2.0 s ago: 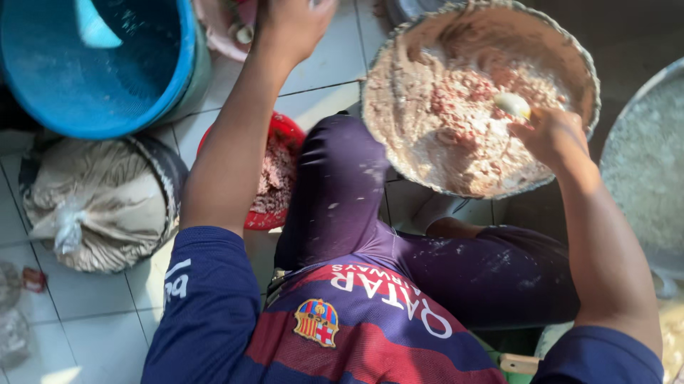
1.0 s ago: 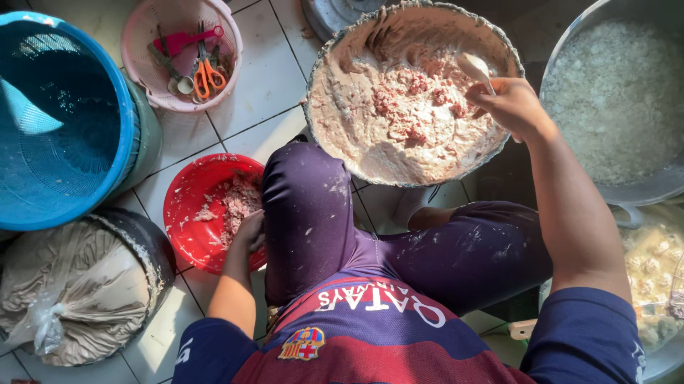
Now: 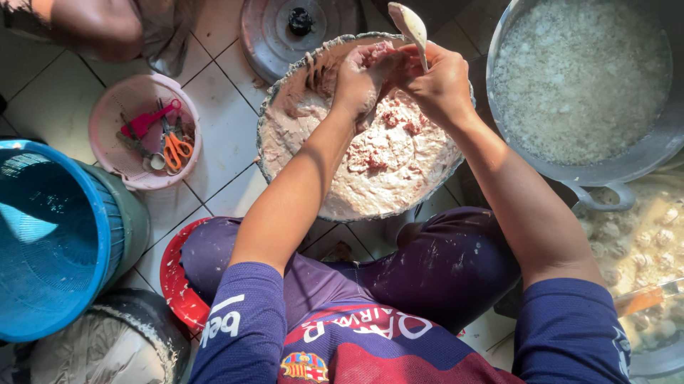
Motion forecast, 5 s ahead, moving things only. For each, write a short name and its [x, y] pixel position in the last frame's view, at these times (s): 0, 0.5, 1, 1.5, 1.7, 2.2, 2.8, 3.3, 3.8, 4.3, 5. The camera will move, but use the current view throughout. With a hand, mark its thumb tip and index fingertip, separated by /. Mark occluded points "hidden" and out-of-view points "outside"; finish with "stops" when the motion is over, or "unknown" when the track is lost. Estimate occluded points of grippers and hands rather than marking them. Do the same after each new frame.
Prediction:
white plastic ladle spoon: [414, 31] [429, 41] [400, 42] [401, 46] [395, 49] [400, 42] [419, 134] [435, 130] [504, 148] [539, 130] [563, 168]
handful of minced meat: [376, 59] [361, 70] [378, 71] [354, 77] [361, 82] [375, 76] [362, 90] hidden hidden hidden hidden
left hand: [392, 58]/[384, 50] [371, 65]/[362, 61] [381, 67]/[379, 61] [346, 69]/[348, 67] [357, 76]/[358, 71] [381, 79]/[382, 72] [359, 93]/[366, 81] [375, 87]/[368, 64] [344, 110]/[340, 93] [373, 182]/[362, 153] [368, 181]/[361, 153]
right hand: [387, 75]/[394, 55] [411, 84]/[417, 80] [380, 81]/[385, 62] [391, 88]/[399, 79] [378, 88]/[385, 69] [384, 87]/[388, 79] [421, 156]/[426, 153] [436, 149]/[446, 143] [488, 166]/[491, 158] [544, 147]/[549, 143] [541, 182]/[544, 186]

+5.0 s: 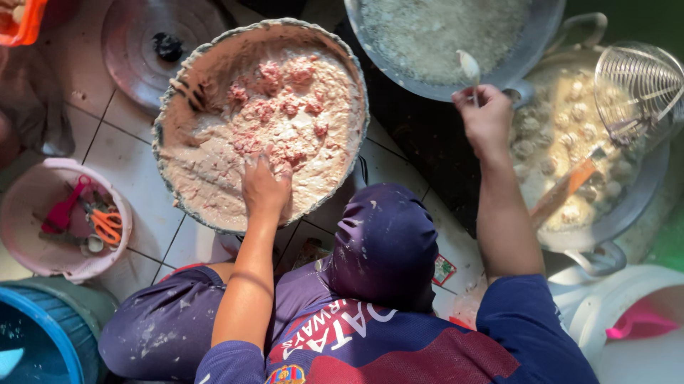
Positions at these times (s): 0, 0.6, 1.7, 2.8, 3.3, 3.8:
white plastic ladle spoon: [470, 70] [431, 179] [421, 92] [428, 106] [421, 107] [337, 130]
left hand: [290, 169]/[269, 144] [281, 163]/[259, 139] [292, 183]/[269, 169] [306, 179]/[291, 168] [319, 168]/[304, 153] [313, 155]/[296, 147]
right hand: [455, 95]/[461, 97] [424, 191]/[424, 193] [421, 107]/[419, 107] [426, 121]/[432, 109] [421, 125]/[428, 110] [353, 140]/[352, 125]

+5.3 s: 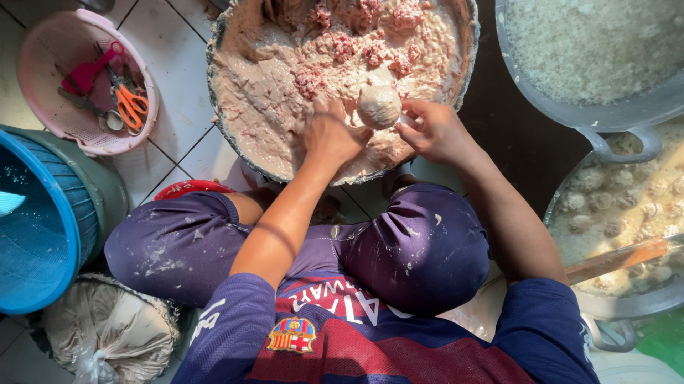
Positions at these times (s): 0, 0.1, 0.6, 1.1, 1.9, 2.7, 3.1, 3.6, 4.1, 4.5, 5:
white plastic ladle spoon: [398, 117] [398, 105] [555, 1] [482, 53] [404, 121] [590, 37] [621, 0] [409, 98] [401, 117] [413, 110] [595, 35]
raw meatball: hidden hidden hidden [368, 103] [386, 109] [596, 6] hidden hidden hidden hidden hidden
raw meatball: hidden hidden hidden hidden hidden hidden [316, 81] [370, 107] [382, 106] [398, 97] [588, 12]
left hand: [363, 134]/[338, 110] [369, 141]/[339, 116] [382, 133]/[369, 109] [379, 121]/[364, 92] [375, 127]/[352, 110] [375, 131]/[355, 106] [329, 91]/[314, 76] [377, 127]/[364, 93] [363, 121]/[360, 109] [357, 113]/[328, 78] [364, 94]/[345, 78]
right hand: [398, 127]/[398, 109] [403, 120]/[401, 95] [554, 27]/[552, 34] [493, 82]/[492, 87] [402, 126]/[404, 133] [588, 55]/[590, 37] [608, 42]/[637, 9] [429, 114]/[426, 102] [403, 125]/[411, 128] [416, 118]/[419, 124] [596, 55]/[618, 13]

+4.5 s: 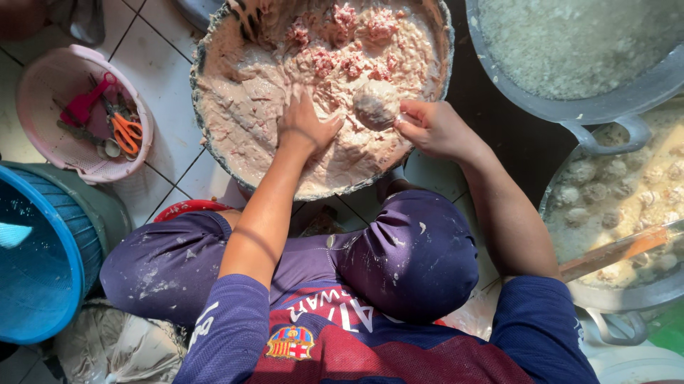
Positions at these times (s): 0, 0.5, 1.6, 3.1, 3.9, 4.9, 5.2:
white plastic ladle spoon: [393, 115] [572, 19] [382, 118] [497, 30] [379, 107] outside outside
raw meatball: [376, 103] outside hidden hidden hidden hidden hidden
raw meatball: hidden [320, 92] [361, 108] hidden hidden hidden hidden
raw meatball: hidden hidden hidden [336, 96] [360, 97] hidden hidden
left hand: [340, 121]/[308, 90] [344, 102]/[325, 88] [362, 121]/[344, 100] [353, 96]/[348, 98] [337, 112]/[337, 105] [354, 112]/[342, 104] [355, 69]/[335, 53]
right hand: [397, 123]/[400, 129] [576, 40]/outside [388, 122]/[382, 100] [508, 55]/[502, 54] [378, 113]/[370, 100] [550, 34]/[561, 4] [555, 23]/[566, 7]

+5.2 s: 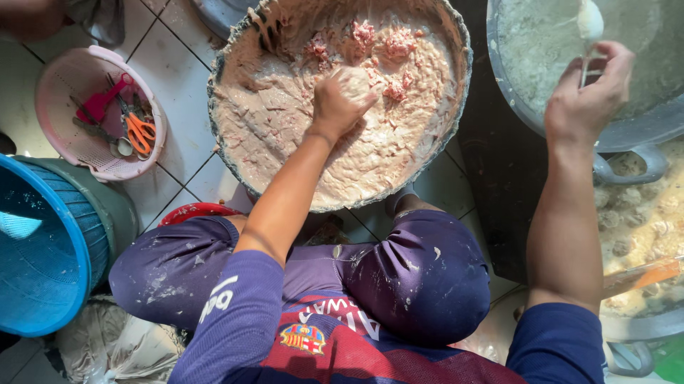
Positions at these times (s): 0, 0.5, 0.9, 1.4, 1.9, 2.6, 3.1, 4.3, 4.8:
white plastic ladle spoon: [590, 28] [414, 104] [399, 122] [417, 119] [570, 63] [470, 83] [393, 98] [457, 96] [454, 117]
raw meatball: [355, 83] [364, 107] [382, 113] [397, 104] [564, 38] hidden hidden hidden hidden
left hand: [378, 95]/[360, 79] [379, 110]/[368, 106] [365, 121]/[366, 107] [366, 131]/[341, 99] [345, 131]/[324, 90] [151, 196]/[139, 191] [245, 230]/[234, 227] [220, 165]/[221, 157] [346, 107]/[337, 113]
right hand: [580, 69]/[593, 56] [429, 119]/[431, 104] [405, 128]/[402, 116] [416, 126]/[412, 112] [562, 73]/[565, 55] [545, 63]/[548, 71] [418, 122]/[419, 99] [461, 118]/[472, 93] [458, 135]/[466, 112]

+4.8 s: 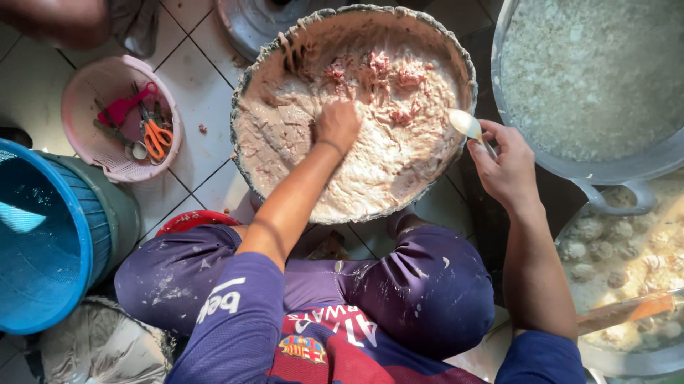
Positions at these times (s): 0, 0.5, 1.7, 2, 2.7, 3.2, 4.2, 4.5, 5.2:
white plastic ladle spoon: [468, 127] [453, 108] [463, 118] [426, 117] [419, 134] [527, 90] [435, 108] [406, 125] [423, 125]
raw meatball: hidden [377, 139] [396, 133] [382, 127] [399, 123] [521, 67] hidden hidden hidden
raw meatball: hidden hidden hidden hidden hidden hidden [377, 119] [389, 120] [406, 109]
left hand: [363, 116]/[355, 122] [389, 142]/[376, 131] [402, 146]/[399, 129] [392, 139]/[380, 119] [373, 138]/[370, 126] [384, 142]/[361, 148] [388, 121]/[381, 119] [393, 136]/[384, 111] [368, 123]/[356, 93]
right hand: [472, 143]/[479, 123] [455, 121]/[459, 109] [468, 139]/[474, 136] [441, 137]/[443, 120] [416, 139]/[407, 120] [525, 99]/[519, 83] [450, 126]/[453, 104] [414, 137]/[413, 119] [424, 135]/[424, 110]

